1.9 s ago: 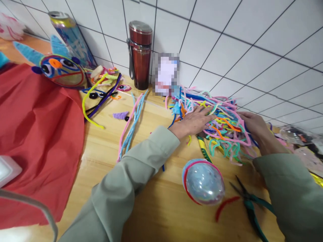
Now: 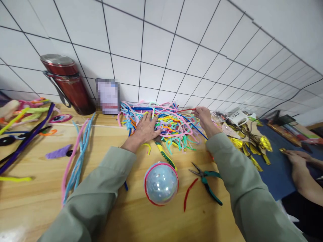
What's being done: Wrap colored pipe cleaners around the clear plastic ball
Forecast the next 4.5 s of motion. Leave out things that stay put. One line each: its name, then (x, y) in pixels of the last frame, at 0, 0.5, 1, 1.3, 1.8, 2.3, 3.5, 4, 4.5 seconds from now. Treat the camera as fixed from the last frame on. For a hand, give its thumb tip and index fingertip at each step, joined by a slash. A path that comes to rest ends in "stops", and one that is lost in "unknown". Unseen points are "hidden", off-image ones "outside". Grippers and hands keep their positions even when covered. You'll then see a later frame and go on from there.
long red pipe cleaner: (186, 110) (199, 109) (277, 147) (272, 203) outside (209, 230) (207, 228) (208, 232) outside
tangled pile of colored pipe cleaners: (161, 124) (162, 124) (164, 126) (168, 128) stops
long dark blue pipe cleaner: (188, 122) (188, 122) (188, 122) (188, 122) (188, 122) (187, 121) (193, 118) stops
left hand: (160, 129)/(157, 116) (159, 128)/(157, 115) (162, 128)/(158, 113) (153, 112)/(150, 110) outside/(229, 241) (229, 241)/outside outside (225, 237)/outside outside
right hand: (193, 107)/(195, 109) (234, 105)/(235, 107) outside outside (261, 187)/(240, 180) (193, 123)/(192, 121) (212, 126)/(209, 126) (221, 152)/(218, 153) (216, 227)/(209, 221)

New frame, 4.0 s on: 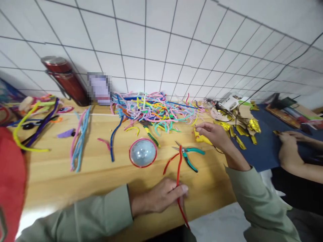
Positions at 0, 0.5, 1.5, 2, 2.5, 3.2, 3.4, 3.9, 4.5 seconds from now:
long red pipe cleaner: (178, 187) (176, 193) (193, 151) (205, 149) (216, 164) (198, 170) (186, 175) (186, 179) (195, 180)
left hand: (187, 186)/(187, 203) (189, 191)/(184, 206) (189, 189)/(185, 205) (189, 187)/(188, 203) (188, 189)/(185, 207) (174, 190)/(175, 208) (170, 186)/(171, 204) (165, 184)/(168, 200) (184, 186)/(182, 200)
right hand: (196, 130)/(195, 131) (175, 175)/(176, 177) (191, 144)/(191, 151) unknown

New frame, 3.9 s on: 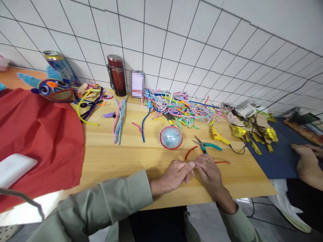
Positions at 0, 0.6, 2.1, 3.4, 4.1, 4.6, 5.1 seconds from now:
long red pipe cleaner: (211, 162) (217, 167) stops
magenta pipe cleaner piece: hidden hidden hidden (192, 93) (189, 96) (189, 109) (188, 108)
left hand: (194, 162)/(192, 178) (206, 170)/(202, 183) (208, 172)/(202, 183) (207, 170)/(203, 185) (207, 173)/(202, 183) stops
right hand: (196, 164)/(191, 166) (189, 116)/(187, 117) (174, 91)/(174, 84) (196, 92)/(200, 91) (191, 97)/(195, 95) (189, 114)/(189, 112) (184, 109)/(185, 114)

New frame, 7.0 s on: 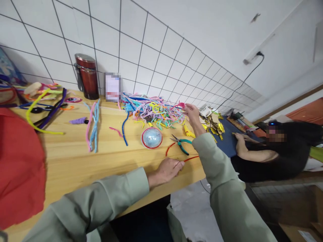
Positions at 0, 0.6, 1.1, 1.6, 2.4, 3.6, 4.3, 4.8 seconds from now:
long red pipe cleaner: (194, 157) (191, 145) (192, 140) (188, 157) (177, 147) (175, 138) (173, 136) (172, 131)
magenta pipe cleaner piece: (182, 106) (167, 110) stops
left hand: (183, 162)/(178, 175) (181, 154)/(182, 164) (177, 162)/(177, 168) (171, 167)/(165, 181) (159, 154)/(156, 167) (158, 141)/(152, 130) (159, 142)/(152, 126) (157, 140)/(149, 124)
right hand: (182, 107)/(183, 103) (188, 146)/(186, 147) (183, 150)/(176, 154) (178, 163)/(177, 167) (166, 148)/(164, 150) (163, 134)/(163, 134) (162, 132)/(163, 132) (163, 128)/(164, 128)

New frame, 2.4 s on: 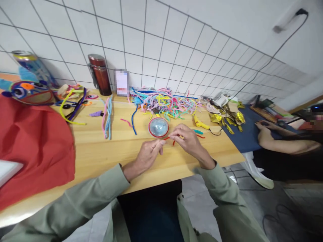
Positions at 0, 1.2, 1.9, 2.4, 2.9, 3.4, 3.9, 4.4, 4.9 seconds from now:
long red pipe cleaner: (183, 135) (182, 127) (180, 126) (179, 120) (175, 124) (176, 127) stops
left hand: (164, 141)/(162, 153) (164, 130)/(159, 120) (166, 131)/(159, 116) (164, 129)/(155, 115) (165, 134)/(156, 115) (164, 133)/(154, 115) (164, 134)/(154, 115) (161, 129)/(156, 116) (153, 124)/(156, 116)
right hand: (171, 136)/(169, 138) (170, 124)/(170, 124) (169, 122)/(170, 123) (170, 118)/(171, 118) (170, 123)/(168, 123) (167, 127)/(162, 127) stops

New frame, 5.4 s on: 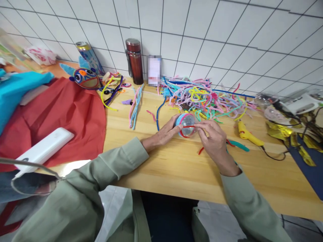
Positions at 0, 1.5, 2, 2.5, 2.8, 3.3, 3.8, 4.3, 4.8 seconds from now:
long red pipe cleaner: (209, 132) (209, 136) (215, 130) (215, 130) (217, 134) (217, 134) (207, 135) stops
left hand: (184, 126)/(185, 114) (187, 138)/(183, 113) (187, 141)/(186, 118) (188, 137)/(184, 114) (188, 136)/(185, 113) (187, 136)/(187, 114) (188, 137)/(187, 115) stops
right hand: (199, 127)/(192, 125) (199, 132)/(193, 132) (207, 125)/(203, 124) (205, 122)/(204, 121) (205, 125)/(204, 122) (205, 126)/(203, 123) (199, 131)/(190, 128) (194, 131)/(184, 130) (190, 131)/(182, 131)

